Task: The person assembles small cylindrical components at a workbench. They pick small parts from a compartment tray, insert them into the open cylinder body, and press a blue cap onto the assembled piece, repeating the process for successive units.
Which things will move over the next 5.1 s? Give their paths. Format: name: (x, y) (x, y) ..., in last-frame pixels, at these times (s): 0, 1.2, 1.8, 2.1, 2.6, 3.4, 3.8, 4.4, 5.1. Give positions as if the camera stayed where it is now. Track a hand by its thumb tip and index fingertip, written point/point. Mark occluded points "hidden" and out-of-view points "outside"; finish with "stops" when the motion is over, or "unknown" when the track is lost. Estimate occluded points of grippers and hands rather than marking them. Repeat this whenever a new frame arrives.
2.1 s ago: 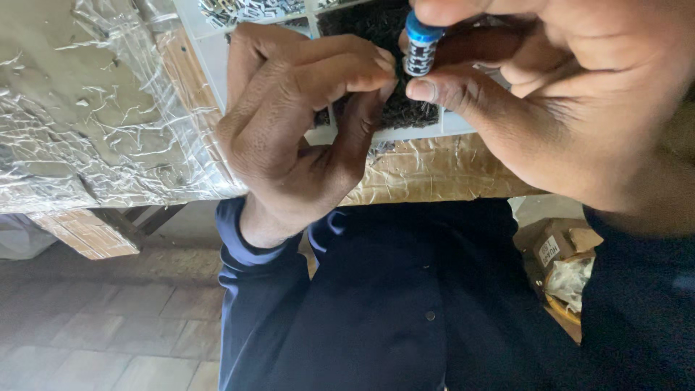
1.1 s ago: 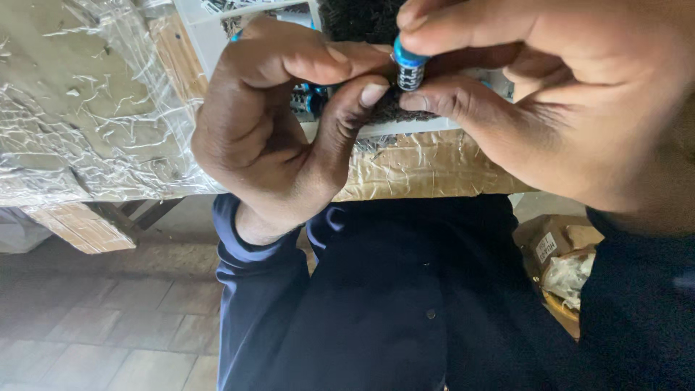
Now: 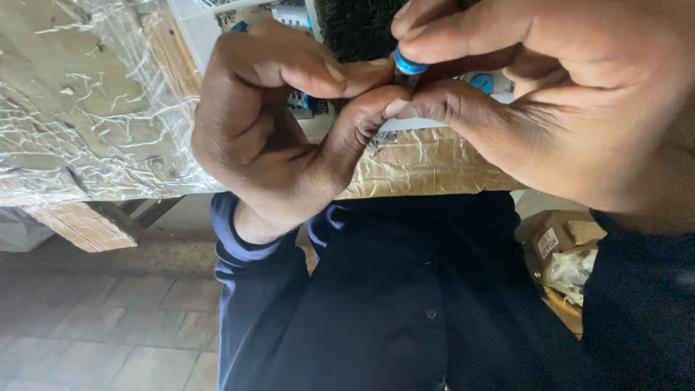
grey lock cylinder with blue cap: (409, 67) (425, 26) (423, 84) (437, 19) (421, 59) (453, 8) (557, 223) (511, 223) (628, 139)
left hand: (384, 95)/(323, 67) (382, 64)/(353, 42) (383, 93)/(333, 74) (386, 30)/(369, 23) (378, 85)/(307, 43) (356, 42)/(337, 26) (544, 170)/(559, 143) (592, 186)/outside (516, 192)/(537, 185)
right hand: (426, 97)/(429, 36) (442, 68)/(451, 41) (423, 115)/(440, 58) (437, 77)/(461, 32) (436, 87)/(452, 30) (477, 74)/(493, 38) (531, 232)/(573, 214) (501, 235)/(533, 217) (620, 166)/outside

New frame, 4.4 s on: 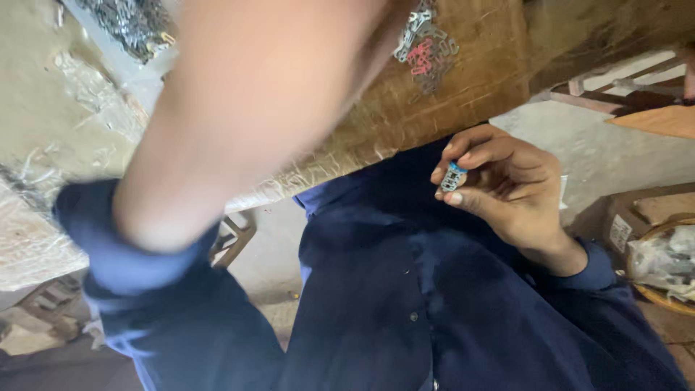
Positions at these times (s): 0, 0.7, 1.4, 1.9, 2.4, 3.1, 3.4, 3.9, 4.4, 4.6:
grey lock cylinder with blue cap: (453, 178) (523, 69) (503, 177) (404, 198) (372, 214) (339, 234) (344, 223) (375, 198) (383, 194) (372, 203)
left hand: (369, 82)/(412, 39) (427, 142)/(426, 125) (424, 145)/(415, 113) (337, 189)/(331, 183) (354, 215)/(348, 210) (321, 232)/(299, 206) (295, 190)/(253, 167) (310, 194)/(303, 184) (372, 199)/(361, 195) (363, 203)/(351, 201)
right hand: (452, 194)/(466, 165) (533, 95)/(577, 31) (490, 206)/(514, 162) (408, 219)/(404, 182) (381, 226)/(368, 196) (353, 250)/(331, 222) (355, 238)/(335, 208) (382, 218)/(368, 180) (392, 213)/(381, 176) (382, 227)/(371, 191)

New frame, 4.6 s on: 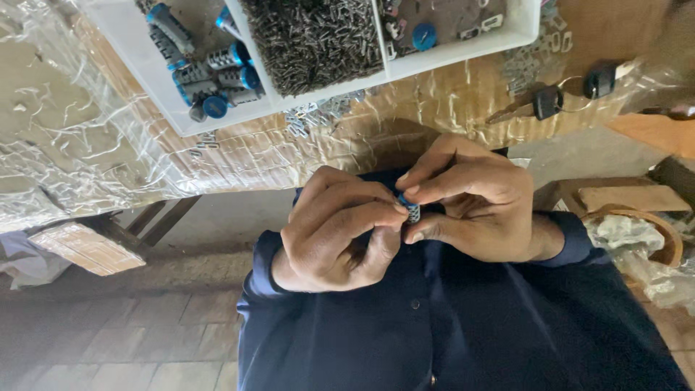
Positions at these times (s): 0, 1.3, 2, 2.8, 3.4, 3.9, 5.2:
grey lock cylinder with blue cap: (410, 209) (437, 215) (418, 233) (495, 218) (452, 219) (444, 202) (438, 206)
left hand: (402, 210)/(396, 210) (367, 168)/(363, 168) (421, 242)/(420, 201) (431, 154)/(434, 114) (414, 141)/(396, 91) (389, 148)/(390, 114) (345, 181)/(348, 184)
right hand: (416, 236)/(415, 197) (438, 236)/(439, 198) (436, 251)/(429, 219) (491, 238)/(500, 198) (453, 241)/(458, 200) (444, 228)/(451, 183) (437, 230)/(442, 189)

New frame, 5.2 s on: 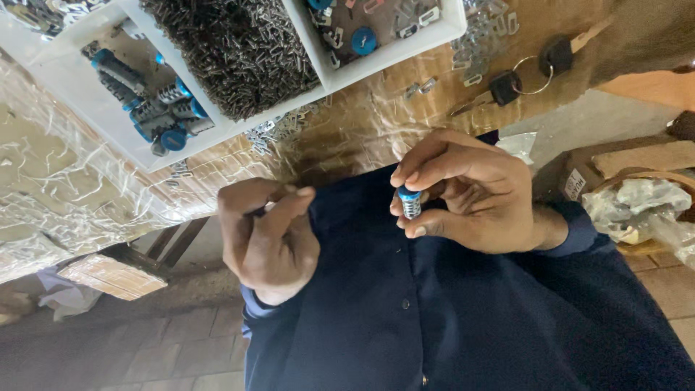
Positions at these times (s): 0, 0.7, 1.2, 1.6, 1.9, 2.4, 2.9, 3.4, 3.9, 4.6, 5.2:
grey lock cylinder with blue cap: (410, 202) (404, 217) (437, 204) (428, 198) (409, 206) (411, 215) (470, 203) (434, 198) (474, 184) (414, 227) (515, 149)
pair of black-headed keys on a ring: (531, 73) (531, 73) (531, 73) (531, 73) (531, 73) (531, 73) (531, 73) (531, 73) (531, 73) (531, 73) (382, 199)
left hand: (318, 188)/(318, 192) (397, 233)/(398, 220) (389, 163)/(389, 156) (437, 212)/(429, 207) (402, 216)/(396, 214) (403, 240)/(402, 226) (435, 207)/(427, 181) (368, 183)/(367, 189) (393, 163)/(401, 156) (417, 243)/(417, 203) (420, 195)/(394, 168)
right hand: (414, 226)/(410, 185) (417, 241)/(407, 211) (440, 226)/(441, 189) (436, 217)/(430, 179) (415, 228)/(413, 188) (425, 232)/(411, 194) (468, 228)/(468, 182) (436, 221)/(439, 176) (466, 207)/(480, 161) (434, 254)/(420, 219) (510, 156)/(513, 138)

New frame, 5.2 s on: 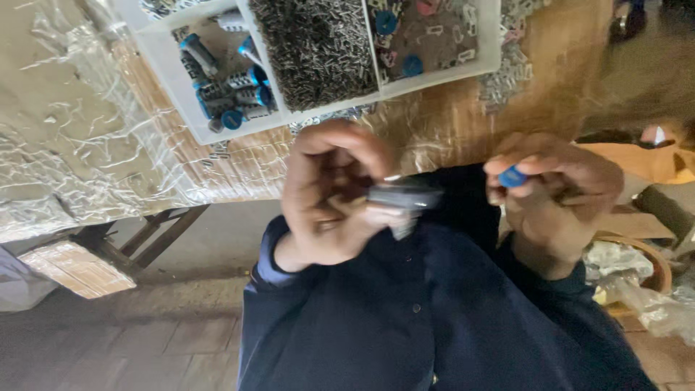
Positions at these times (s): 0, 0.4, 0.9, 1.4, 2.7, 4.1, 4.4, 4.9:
grey lock cylinder with blue cap: (514, 179) (374, 234) (384, 235) hidden hidden hidden hidden hidden
pair of black-headed keys on a ring: (402, 202) (307, 260) (344, 265) hidden hidden hidden hidden hidden
grey lock cylinder with blue cap: (252, 52) (252, 52) (252, 52) (252, 52) hidden (364, 10) (352, 12) (344, 52)
left hand: (435, 203)/(418, 176) (338, 250)/(319, 241) (368, 253)/(358, 247) (239, 99)/(214, 84) (246, 72)/(239, 36) (346, 45)/(324, 29) (336, 45)/(320, 32) (317, 51)/(303, 36)
right hand: (509, 185)/(513, 169) (386, 228)/(379, 211) (392, 234)/(396, 217) (387, 213)/(386, 148) (339, 47)/(336, 23) (362, 14)/outside (352, 35)/outside (355, 62)/(342, 6)

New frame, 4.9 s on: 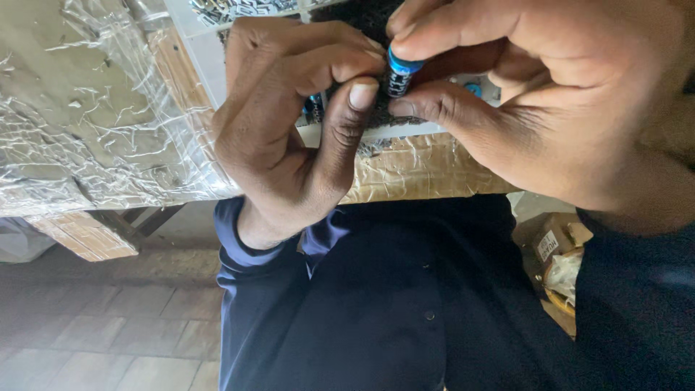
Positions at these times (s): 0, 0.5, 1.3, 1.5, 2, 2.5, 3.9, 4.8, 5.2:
grey lock cylinder with blue cap: (400, 72) (399, 84) (405, 71) (405, 73) (401, 75) (401, 77) (407, 69) (407, 83) (406, 85)
left hand: (382, 82)/(368, 63) (384, 83)/(367, 73) (363, 89)/(332, 63) (363, 91)/(331, 78) (360, 98)/(325, 94) (375, 103)/(341, 105) (396, 91)/(367, 74) (395, 97)/(369, 77) (387, 89)/(364, 83)
right hand: (415, 91)/(416, 36) (414, 106)/(412, 56) (417, 95)/(417, 33) (419, 96)/(418, 38) (413, 99)/(415, 42) (412, 108)/(411, 55) (422, 102)/(427, 40) (411, 110)/(418, 56) (409, 115)/(418, 58)

